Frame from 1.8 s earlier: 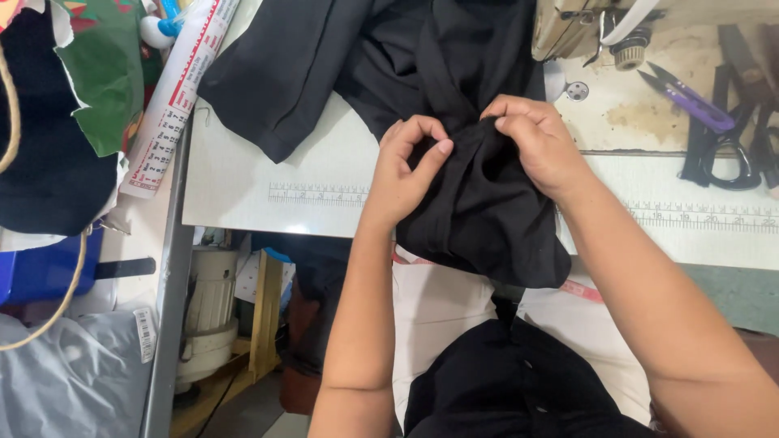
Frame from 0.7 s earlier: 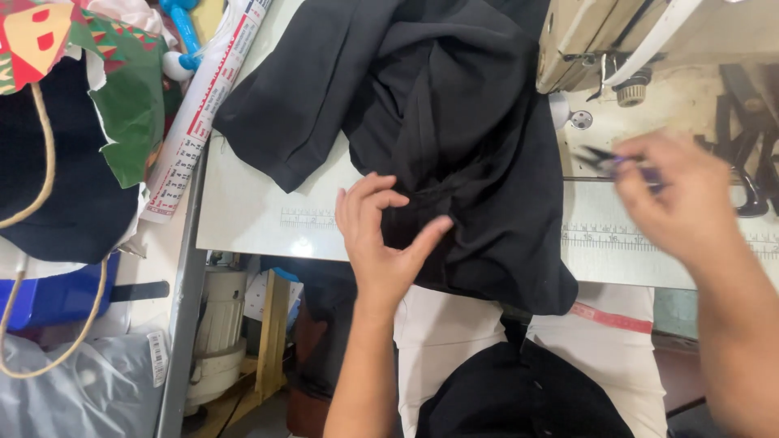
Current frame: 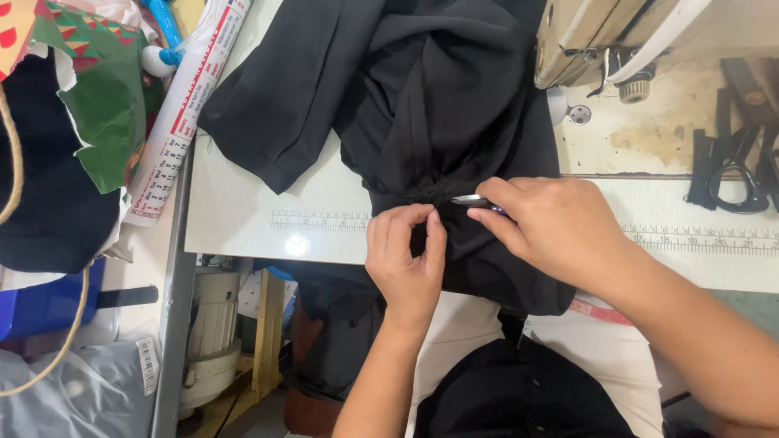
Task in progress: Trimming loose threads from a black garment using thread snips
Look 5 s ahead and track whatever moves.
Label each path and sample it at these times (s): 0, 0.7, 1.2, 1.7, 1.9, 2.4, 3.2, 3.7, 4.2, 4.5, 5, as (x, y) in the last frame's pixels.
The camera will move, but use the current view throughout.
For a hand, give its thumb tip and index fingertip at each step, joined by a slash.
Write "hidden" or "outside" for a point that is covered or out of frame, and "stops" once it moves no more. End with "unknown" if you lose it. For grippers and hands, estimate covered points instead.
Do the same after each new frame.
purple thread snips: (489, 204) (475, 205) (481, 203) (469, 200) (469, 199) (473, 204) (473, 180) (491, 187) (474, 210) (468, 206) (452, 208)
left hand: (431, 212)/(431, 210) (430, 220)/(430, 221) (400, 250)/(396, 249) (430, 207)/(427, 199) (426, 211)/(429, 206) (424, 214)/(428, 214) (420, 203)/(423, 205) (446, 202)/(446, 198) (428, 215)/(431, 214) (425, 216)/(427, 215) (423, 222)/(424, 218)
right hand: (475, 215)/(493, 203) (463, 216)/(476, 202) (471, 212)/(482, 199) (461, 210)/(473, 197) (461, 210)/(474, 198) (464, 217)/(484, 206) (458, 201)/(460, 195) (469, 202)/(472, 202) (472, 218)/(477, 196) (467, 211)/(477, 192) (464, 209)/(497, 210)

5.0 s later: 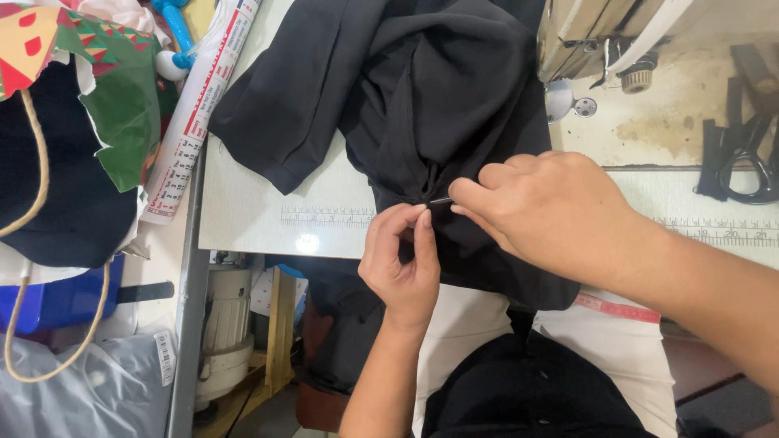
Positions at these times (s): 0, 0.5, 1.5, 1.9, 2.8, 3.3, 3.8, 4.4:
purple thread snips: (449, 200) (534, 154) (512, 170) (473, 197) (468, 190) (483, 214) (493, 204) (465, 210)
left hand: (422, 214)/(423, 210) (370, 203)/(376, 208) (449, 199)/(453, 200) (434, 208)/(434, 209) (424, 212)/(429, 217) (423, 205)/(410, 198) (430, 197)/(406, 202) (437, 212)/(410, 222)
right hand: (463, 202)/(495, 202) (485, 177)/(489, 172) (487, 198)/(480, 166) (475, 205)/(500, 194) (456, 218)/(446, 172) (450, 240)/(460, 213) (485, 222)/(490, 185) (472, 224)/(510, 225)

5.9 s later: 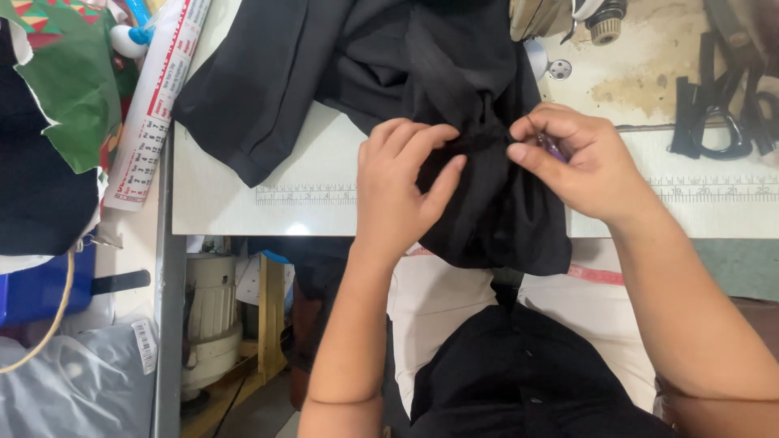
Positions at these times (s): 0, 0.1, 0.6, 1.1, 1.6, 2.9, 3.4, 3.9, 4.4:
purple thread snips: (549, 145) (551, 143) (569, 208) outside (581, 197) (578, 185) (582, 197) (579, 181) (616, 167)
black garment: (420, 97) (421, 96) (404, 97) (481, 137) (502, 130) (503, 118) (501, 123) (499, 125) (507, 117)
left hand: (455, 155)/(453, 136) (462, 155)/(461, 144) (393, 129)/(400, 119) (533, 180)/(529, 160) (549, 164)/(552, 143) (554, 157)/(557, 146) (546, 163)/(550, 160) (547, 186)/(540, 170) (549, 175)/(552, 161)
right hand: (511, 152)/(511, 145) (523, 142)/(519, 140) (555, 201)/(552, 196) (724, 126)/outside (563, 198)/(571, 190) (569, 183)/(571, 189) (564, 207)/(575, 201) (576, 173)/(565, 154) (582, 166)/(589, 151)

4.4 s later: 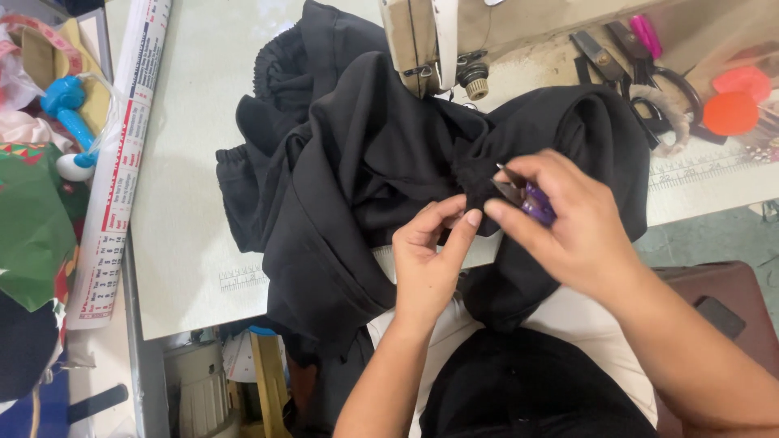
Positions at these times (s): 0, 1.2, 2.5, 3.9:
purple thread snips: (528, 198) (502, 226) (529, 199) (500, 212)
left hand: (477, 215)/(476, 201) (473, 225)/(474, 211) (477, 215)/(478, 190) (470, 200)/(474, 191)
right hand: (500, 204)/(504, 188) (495, 235)/(510, 237) (500, 199)/(501, 189) (493, 216)/(498, 209)

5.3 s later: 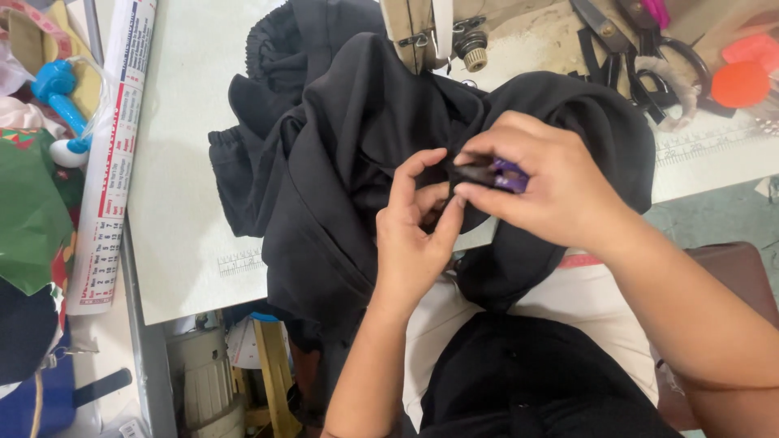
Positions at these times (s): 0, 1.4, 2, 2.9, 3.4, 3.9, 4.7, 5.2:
purple thread snips: (498, 175) (532, 162) (500, 171) (491, 176) (487, 177) (533, 179) (550, 172) (478, 185)
left hand: (456, 199)/(439, 157) (458, 173)/(487, 175) (472, 191)/(488, 164) (468, 195)/(491, 172) (470, 196)/(495, 175) (465, 205)/(475, 170) (465, 208)/(487, 183) (469, 210)/(486, 178)
right hand: (463, 182)/(466, 161) (499, 169)/(491, 159) (515, 180)/(518, 166) (551, 180)/(528, 181) (533, 177)/(523, 184) (490, 203)/(502, 164) (516, 185)/(511, 149) (525, 183)/(508, 182)

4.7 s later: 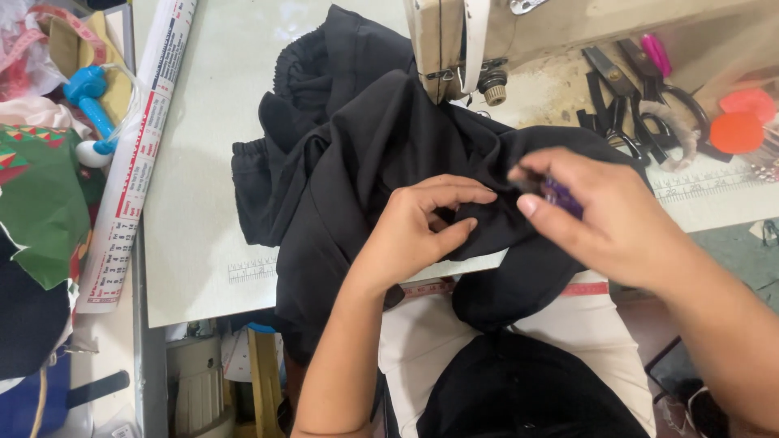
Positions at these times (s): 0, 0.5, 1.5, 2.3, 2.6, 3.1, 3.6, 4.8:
purple thread snips: (554, 192) (486, 201) (487, 211) (486, 203) (476, 203) (480, 205) (511, 204) (523, 217)
left hand: (473, 221)/(495, 199) (476, 224)/(494, 194) (476, 233)/(495, 198) (474, 231)/(497, 193) (474, 232)/(498, 197) (473, 232)/(497, 194) (469, 238)/(465, 182) (479, 230)/(498, 205)
right hand: (523, 202)/(518, 169) (530, 202)/(513, 200) (529, 206)/(515, 208) (550, 212)/(521, 202) (531, 199)/(517, 208) (540, 199)/(519, 206) (477, 233)/(483, 194) (525, 229)/(534, 212)

